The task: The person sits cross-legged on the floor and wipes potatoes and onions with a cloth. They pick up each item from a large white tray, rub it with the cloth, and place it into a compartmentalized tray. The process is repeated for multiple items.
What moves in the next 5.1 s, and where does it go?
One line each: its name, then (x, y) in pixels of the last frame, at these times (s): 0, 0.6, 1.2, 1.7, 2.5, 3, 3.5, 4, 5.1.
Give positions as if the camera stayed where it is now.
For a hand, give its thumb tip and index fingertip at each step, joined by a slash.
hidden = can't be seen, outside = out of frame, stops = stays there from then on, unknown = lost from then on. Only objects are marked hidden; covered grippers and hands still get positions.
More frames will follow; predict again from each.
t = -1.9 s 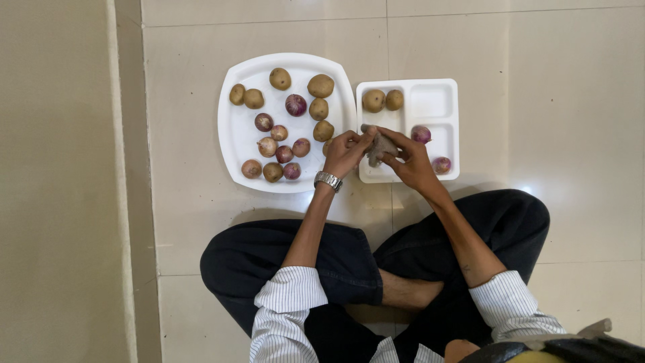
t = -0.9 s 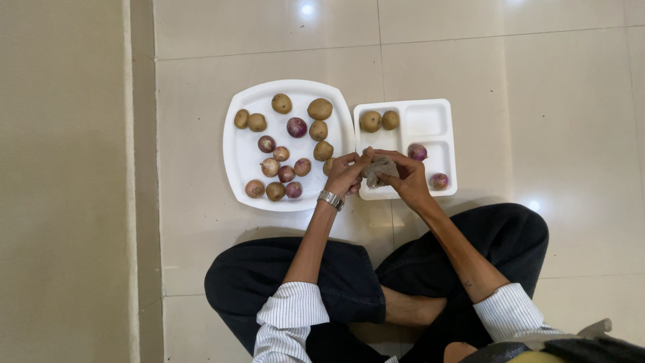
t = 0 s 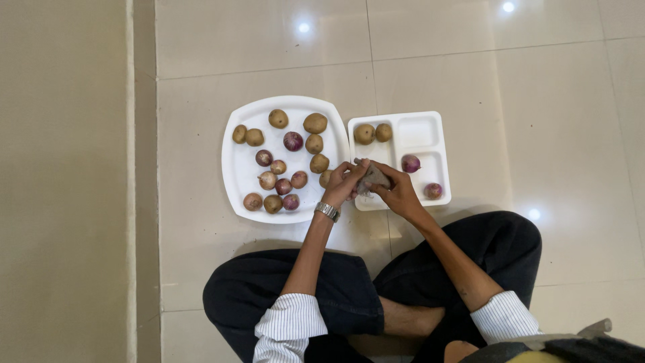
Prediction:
gray-brown cloth: (372, 177) (374, 175) (380, 177) (382, 173) (384, 162) (382, 174) (386, 177) (395, 159) (375, 172)
small brown potato: hidden hidden (365, 174) (365, 174) (367, 172) (373, 178) (376, 181) (376, 172) (348, 169)
left hand: (365, 164)/(358, 177) (364, 165)/(356, 173) (366, 183)/(364, 158) (366, 180)/(368, 162) (368, 176)/(365, 160) (374, 178)/(371, 168) (372, 175)/(370, 165) (374, 170)/(368, 153) (360, 167)/(357, 165)
right hand: (367, 186)/(365, 161) (373, 177)/(367, 173) (377, 179)/(366, 162) (379, 172)/(371, 167) (394, 172)/(384, 149) (366, 192)/(368, 160) (370, 189)/(372, 167) (390, 167)/(394, 151) (386, 171)/(372, 153)

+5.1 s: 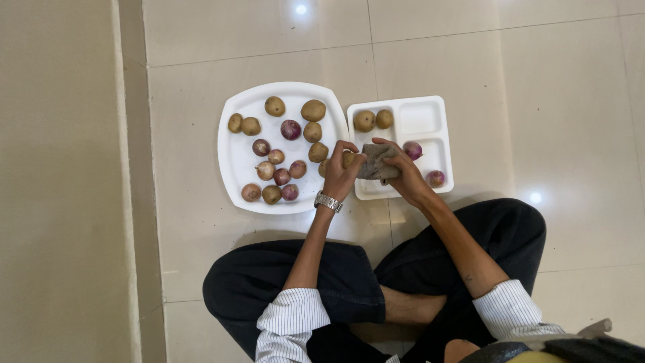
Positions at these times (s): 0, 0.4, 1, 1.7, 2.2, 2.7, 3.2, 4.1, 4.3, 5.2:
gray-brown cloth: (377, 162) (380, 163) (375, 160) (373, 159) (371, 157) (365, 168) (370, 162) (374, 158) stops
small brown potato: (349, 159) (352, 165) (347, 162) (339, 158) (358, 163) hidden hidden (347, 161) (347, 162) (367, 158)
right hand: (388, 161)/(373, 143) (388, 161)/(385, 154) (386, 149)/(373, 149) (388, 158)/(385, 149) (377, 162)/(373, 154) (361, 182)/(362, 154) (368, 176)/(367, 153) (371, 175)/(370, 149) (371, 179)/(372, 154) (371, 172)/(371, 145)

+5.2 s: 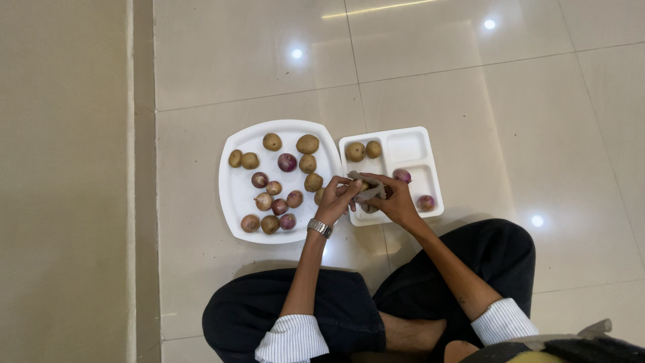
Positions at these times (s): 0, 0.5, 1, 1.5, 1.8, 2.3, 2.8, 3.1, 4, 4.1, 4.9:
gray-brown cloth: (370, 189) (369, 191) (369, 192) (369, 198) (374, 202) (383, 227) (359, 241) (361, 228) (356, 220) (355, 223) (366, 223)
small brown potato: (360, 187) (358, 188) (358, 190) (358, 196) (364, 206) (377, 229) hidden hidden hidden hidden hidden
left hand: (359, 183)/(353, 185) (362, 187)/(353, 185) (359, 186)/(353, 189) (361, 198)/(356, 192) (369, 213)/(362, 200) (384, 237)/(373, 223) (360, 225)/(363, 220) (364, 222)/(361, 217) (362, 222)/(363, 212) (360, 220)/(360, 212) (362, 223)/(358, 205)
right hand: (364, 200)/(362, 174) (359, 206)/(360, 181) (369, 205)/(357, 175) (367, 211)/(361, 186) (372, 196)/(365, 201) (389, 212)/(365, 211) (361, 236)/(357, 228) (366, 221)/(364, 219) (366, 216)/(354, 211) (362, 222)/(352, 214) (361, 229)/(364, 209)

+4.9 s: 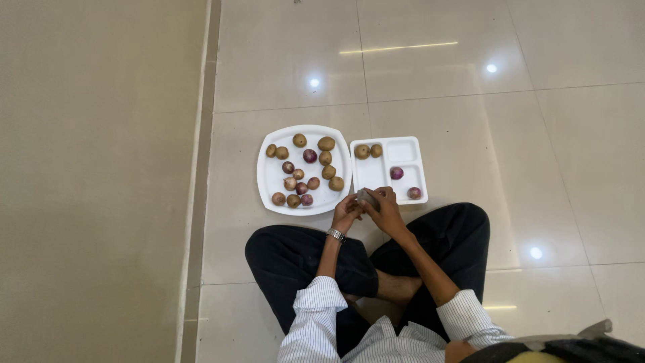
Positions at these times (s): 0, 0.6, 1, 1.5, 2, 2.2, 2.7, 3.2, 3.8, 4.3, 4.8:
gray-brown cloth: (367, 199) (369, 201) (362, 200) (361, 193) (365, 201) (367, 205) (367, 200) (351, 204) (364, 204) (362, 217) (359, 215)
left hand: (364, 205)/(362, 192) (362, 202)/(363, 194) (355, 196)/(357, 190) (357, 199)/(358, 199) (361, 200)/(361, 204) (361, 203)/(363, 207) (361, 200)/(361, 203) (350, 198)/(360, 202) (353, 195)/(358, 200) (354, 205)/(354, 212) (349, 203)/(354, 203)
right hand: (363, 201)/(366, 189) (368, 204)/(368, 192) (366, 205)/(367, 190) (365, 200)/(364, 185) (364, 208)/(366, 196) (367, 206)/(367, 198) (366, 206)/(364, 194) (358, 206)/(356, 195) (369, 209)/(369, 198) (363, 221)/(363, 211) (359, 220)/(360, 210)

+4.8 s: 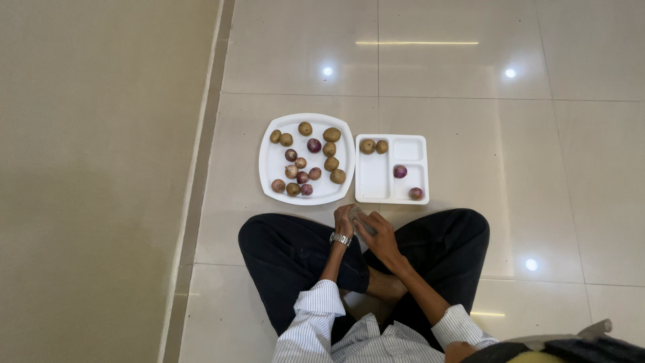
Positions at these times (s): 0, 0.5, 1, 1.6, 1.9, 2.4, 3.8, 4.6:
right hand: (358, 222)/(360, 211) (357, 221)/(359, 212) (355, 223)/(357, 215) (357, 221)/(360, 209) (357, 219)/(359, 209) (357, 216)/(360, 206) (367, 209)/(366, 200) (357, 218)/(357, 210)

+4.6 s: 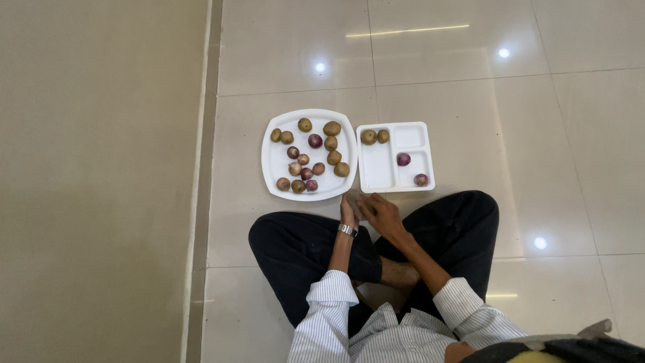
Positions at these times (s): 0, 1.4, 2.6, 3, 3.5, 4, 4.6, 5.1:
gray-brown cloth: (354, 201) (349, 204) (360, 208) (363, 209) (353, 216) (387, 193) (389, 189) (381, 199)
left hand: (346, 187)/(360, 189) (340, 182)/(348, 186) (346, 180)/(352, 188) (350, 187)/(358, 193) (343, 178)/(357, 193) (360, 187)/(360, 194) (365, 189)/(363, 190) (371, 196)/(373, 184)
right hand: (361, 208)/(361, 200) (354, 215)/(348, 198) (360, 221)/(361, 196) (369, 211)/(368, 198) (359, 220)/(355, 202) (389, 192)/(394, 187) (390, 184)/(392, 181) (380, 195)/(380, 197)

